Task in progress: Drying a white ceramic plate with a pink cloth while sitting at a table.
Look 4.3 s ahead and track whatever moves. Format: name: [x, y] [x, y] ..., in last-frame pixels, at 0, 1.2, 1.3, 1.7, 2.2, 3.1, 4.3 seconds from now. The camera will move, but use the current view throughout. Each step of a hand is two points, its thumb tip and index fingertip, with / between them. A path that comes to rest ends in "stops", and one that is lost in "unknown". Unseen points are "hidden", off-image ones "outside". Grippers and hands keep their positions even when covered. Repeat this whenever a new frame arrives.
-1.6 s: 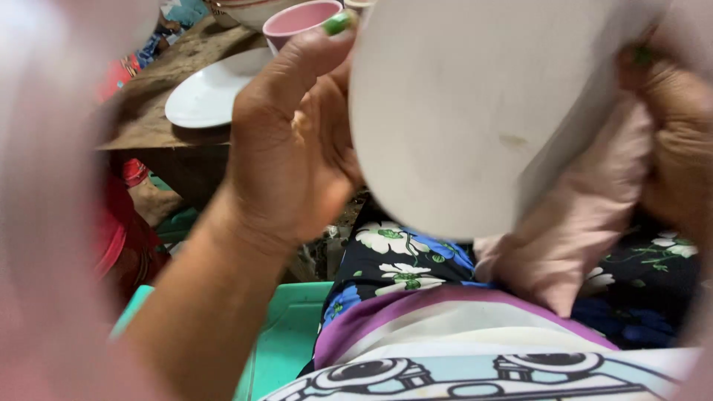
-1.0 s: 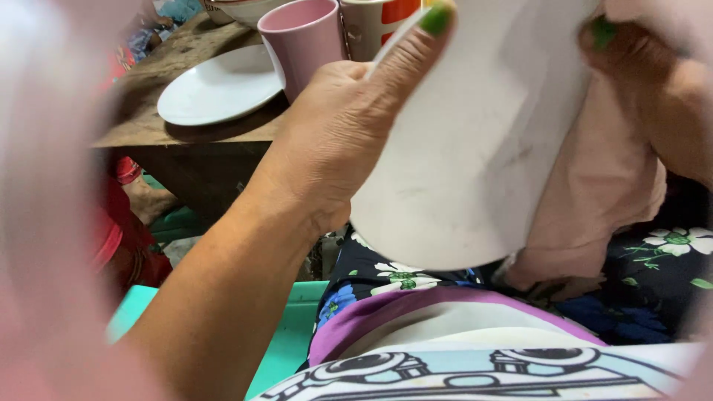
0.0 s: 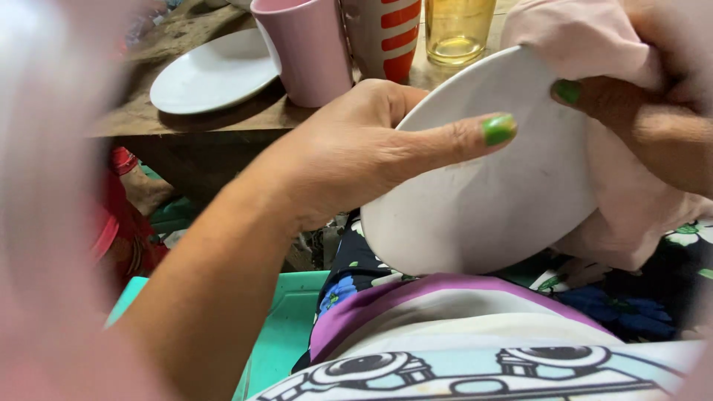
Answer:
white ceramic plate: [490, 167] [504, 152] [499, 162] [482, 86] [509, 133] [491, 105] [453, 75]
pink cloth: [618, 139] [650, 152] [635, 145] [596, 172] [635, 144] [566, 116] [545, 91]
left hand: [518, 124]/[486, 156] [507, 79]/[502, 116] [520, 81]/[489, 137] outside/[442, 58] [471, 27]/[479, 97] outside/[447, 44] outside/[394, 14]
right hand: [550, 51]/[565, 5] [550, 43]/outside [554, 45]/outside [582, 47]/outside [557, 48]/outside [443, 110]/[453, 36] [506, 128]/[525, 25]

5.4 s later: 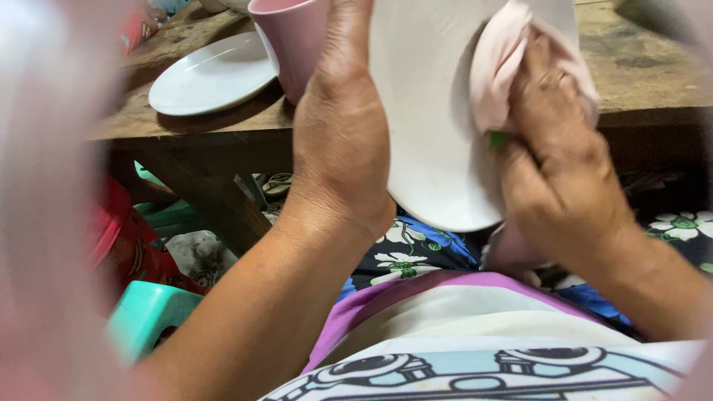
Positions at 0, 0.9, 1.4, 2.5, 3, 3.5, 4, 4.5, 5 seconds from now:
white ceramic plate: [462, 89] [478, 72] outside [477, 124] [458, 117] [462, 135] [469, 128] [463, 131] [475, 136]
pink cloth: [518, 89] [571, 171] [468, 174] [465, 119] [506, 155] [495, 140] [520, 155] [492, 146] [462, 147]
left hand: outside outside outside [349, 50]/[423, 52] [326, 61]/[413, 76] [357, 56]/[417, 54] [369, 53]/[418, 62] [365, 51]/[426, 55] [367, 65]/[431, 65]
right hand: [514, 139]/[516, 31] [572, 33]/outside [496, 49]/[440, 6] [455, 140]/[421, 61] [393, 198]/[360, 128] [472, 99]/[457, 68] [489, 54]/[490, 35] [466, 73]/[472, 56] [425, 142]/[418, 113]

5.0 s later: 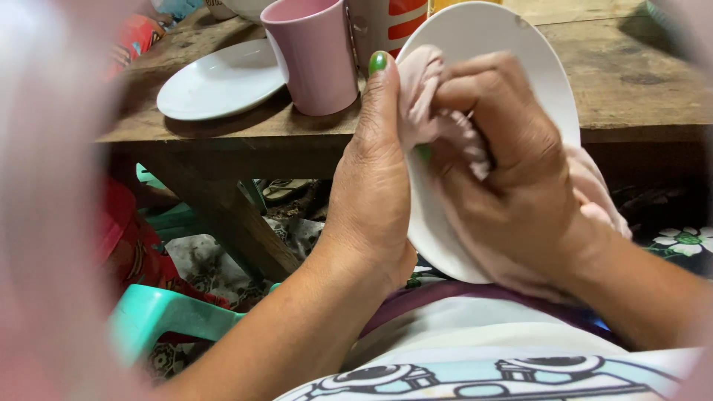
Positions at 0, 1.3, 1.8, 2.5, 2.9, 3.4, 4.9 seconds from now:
pink cloth: [474, 150] [470, 154] [517, 171] [518, 170] [501, 140] [481, 173] [485, 169]
left hand: [377, 65]/[440, 67] [368, 70]/[432, 65] [373, 75]/[421, 73] [373, 75]/[426, 73] [377, 76]/[436, 73] [373, 79]/[433, 84] [374, 79]/[433, 83]
right hand: [434, 145]/[429, 115] [434, 157]/[422, 125] [497, 70]/[489, 59] [496, 81]/[488, 58] [465, 115]/[462, 85] [430, 176]/[426, 143] [436, 165]/[428, 137]

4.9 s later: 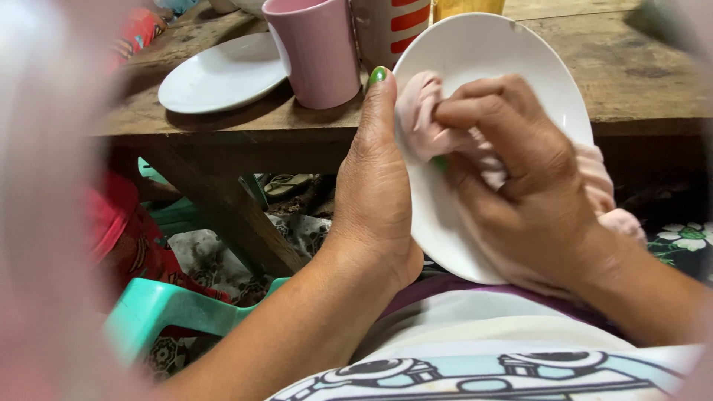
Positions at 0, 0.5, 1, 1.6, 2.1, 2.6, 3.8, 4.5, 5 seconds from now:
white ceramic plate: [490, 145] [492, 145] [489, 135] [414, 72] [188, 44] [176, 91] [216, 73] stops
pink cloth: [490, 167] [505, 153] [539, 169] [550, 181] [553, 176] [532, 171] [570, 158] [644, 142] [692, 150]
left hand: [379, 76]/[438, 81] [380, 79]/[435, 79] [389, 58]/[441, 60] [132, 34]/[179, 46] [14, 171]/[30, 172] [119, 125]/[105, 124] [489, 36]/[486, 24] [634, 28]/outside outside
right hand: [441, 163]/[434, 134] [469, 137]/[461, 103] [526, 78]/[525, 58] [570, 79]/[572, 40] [575, 63]/[574, 43] [535, 61]/[538, 29] [578, 66]/[574, 26] [656, 66]/[645, 22] [689, 71]/[681, 25]

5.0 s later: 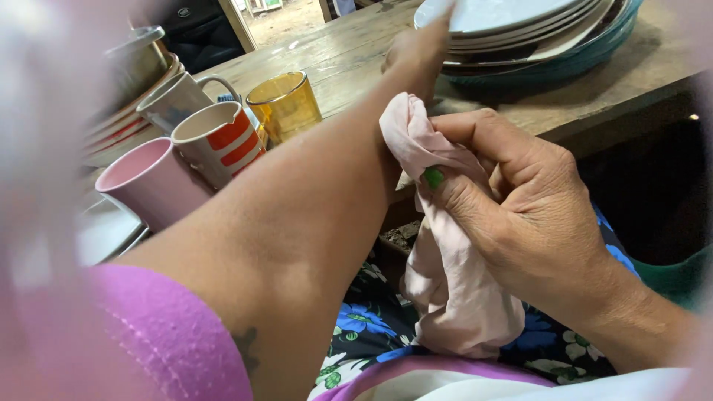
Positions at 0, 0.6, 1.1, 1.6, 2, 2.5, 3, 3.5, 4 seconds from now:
pink cloth: [451, 239] [446, 237] [427, 245] [321, 273] [310, 296] [324, 284] [350, 272] [393, 247] [392, 304]
white ceramic plate: [496, 9] [424, 40] [277, 226] [210, 270] [215, 282] [218, 293] [226, 290] [220, 300] [252, 273]
left hand: [443, 22]/[435, 48] [362, 54]/[361, 53] [192, 177]/[243, 151] [153, 211]/[223, 175] [154, 225]/[219, 177] [151, 221]/[226, 179] [155, 215]/[235, 175] [147, 222]/[230, 178] [162, 213]/[231, 187]
right hand: [423, 179]/[409, 141] [428, 171]/[419, 136] [401, 146]/[393, 128] [267, 229]/[238, 209] [211, 267]/[172, 227] [227, 234]/[223, 218] [277, 169]/[267, 160] [335, 157]/[324, 146] [405, 299]/[368, 295]

